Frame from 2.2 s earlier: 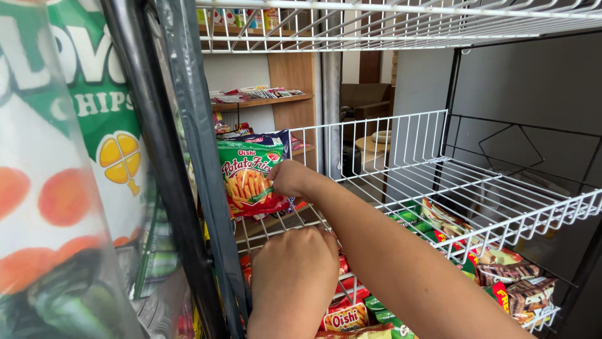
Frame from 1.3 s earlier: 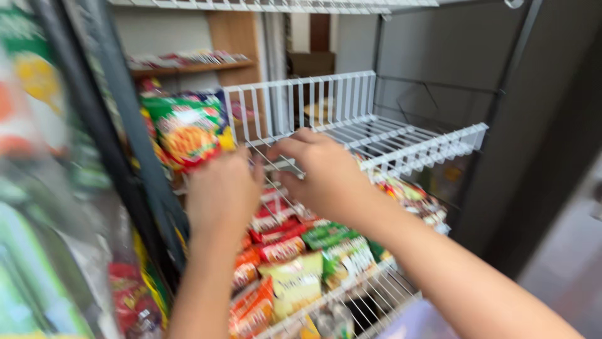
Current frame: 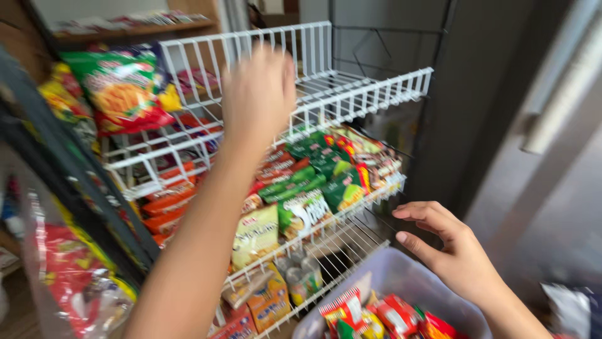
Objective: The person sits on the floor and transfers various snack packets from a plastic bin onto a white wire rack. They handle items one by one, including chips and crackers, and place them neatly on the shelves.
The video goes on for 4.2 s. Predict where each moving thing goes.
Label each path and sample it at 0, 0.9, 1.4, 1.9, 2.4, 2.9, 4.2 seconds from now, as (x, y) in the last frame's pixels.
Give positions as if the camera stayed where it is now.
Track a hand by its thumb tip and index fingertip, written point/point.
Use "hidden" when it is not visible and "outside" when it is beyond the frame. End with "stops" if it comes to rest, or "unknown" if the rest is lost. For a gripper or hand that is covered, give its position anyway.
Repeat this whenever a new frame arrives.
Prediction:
dark blue Piattos chip packet: (161, 77) (154, 73) (194, 25) (429, 47) (446, 177) (353, 142) (329, 146)
left hand: (286, 72)/(280, 71) (111, 43)/(102, 32) outside outside (423, 202)/(418, 172) (331, 151)/(321, 136) (317, 151)/(303, 159)
right hand: (400, 239)/(396, 218) (345, 179)/(338, 163) (354, 181)/(350, 167) (434, 175)/(492, 122) (446, 202)/(454, 181) (363, 151)/(361, 139) (347, 143)/(353, 129)

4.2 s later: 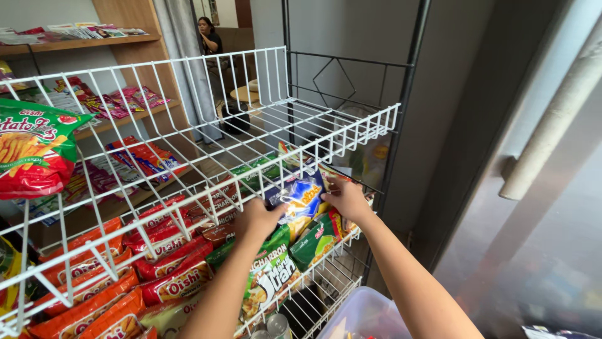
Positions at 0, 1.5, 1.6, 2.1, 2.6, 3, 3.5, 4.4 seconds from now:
green Oishi Potato Fries packet: (26, 149) (26, 149) (26, 149) (26, 149) (26, 149) (26, 149) (26, 149) (63, 107)
green Oishi Potato Fries packet: hidden outside outside outside outside outside outside (162, 73)
left hand: (287, 207)/(271, 216) outside outside outside outside outside (259, 338)/(274, 334) (64, 56)/(82, 49)
right hand: (322, 195)/(327, 177) outside outside outside outside outside outside/(337, 315) (184, 77)/(191, 48)

